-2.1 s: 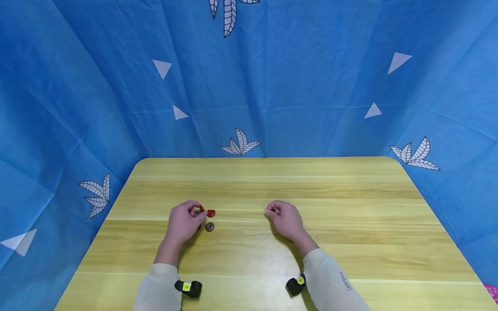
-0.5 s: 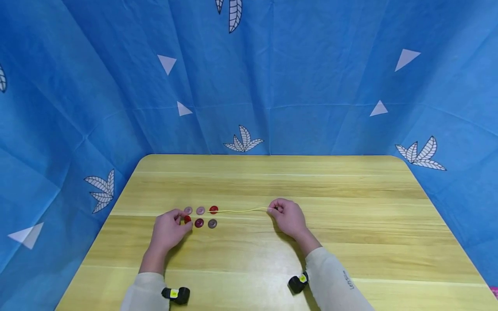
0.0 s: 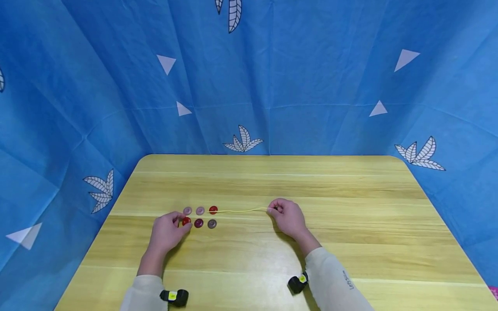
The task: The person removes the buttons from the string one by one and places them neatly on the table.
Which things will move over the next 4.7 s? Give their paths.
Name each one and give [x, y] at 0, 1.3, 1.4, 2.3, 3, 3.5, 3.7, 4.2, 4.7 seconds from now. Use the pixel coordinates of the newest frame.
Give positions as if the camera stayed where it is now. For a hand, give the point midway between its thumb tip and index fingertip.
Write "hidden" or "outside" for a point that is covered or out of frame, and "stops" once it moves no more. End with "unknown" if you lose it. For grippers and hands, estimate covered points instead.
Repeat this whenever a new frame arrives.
yellow string: [236, 211] [236, 211] [237, 211] [239, 211] [253, 210] [222, 212] stops
left hand: [191, 220] [203, 206] [205, 204] [231, 194] [251, 198] [262, 205] stops
right hand: [270, 210] [270, 210] [270, 210] [270, 209] [270, 209] [270, 209] [270, 209] [270, 211] [280, 206]

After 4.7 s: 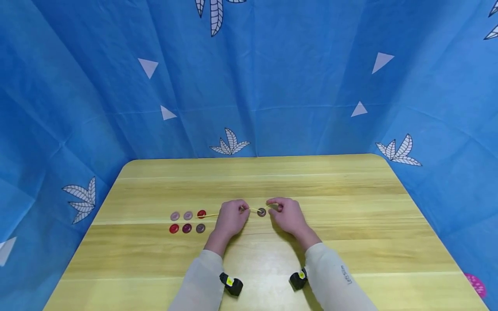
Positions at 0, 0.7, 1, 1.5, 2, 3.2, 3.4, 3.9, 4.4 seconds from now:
left hand: [251, 210] [248, 211] [250, 211] [260, 211] [257, 206] [265, 212] [267, 212] [263, 211] [258, 211]

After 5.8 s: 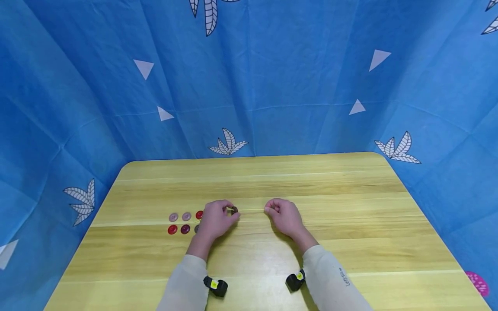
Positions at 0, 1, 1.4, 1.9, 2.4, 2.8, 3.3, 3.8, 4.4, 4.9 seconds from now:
dark brown button: [234, 210] [221, 208] [217, 209] [211, 209] [203, 209] [198, 210] [191, 211] [188, 212] [182, 216] [183, 224]
yellow string: [249, 211] [242, 209] [241, 209] [238, 209] [235, 209] [233, 210] [231, 210] [229, 211] [230, 215] [230, 215]
left hand: [240, 211] [227, 209] [223, 209] [216, 210] [209, 211] [204, 211] [197, 212] [193, 213] [189, 216] [190, 225]

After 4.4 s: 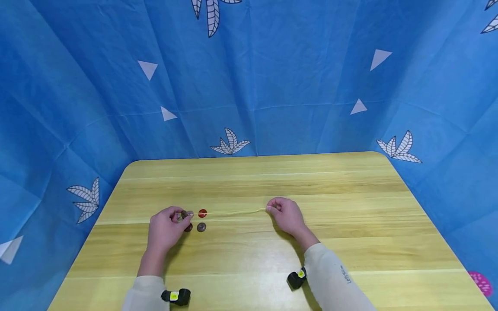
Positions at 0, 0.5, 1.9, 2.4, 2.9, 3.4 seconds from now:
dark brown button: [184, 214] [185, 222] [200, 239] stops
left hand: [191, 214] [192, 224] [206, 239] stops

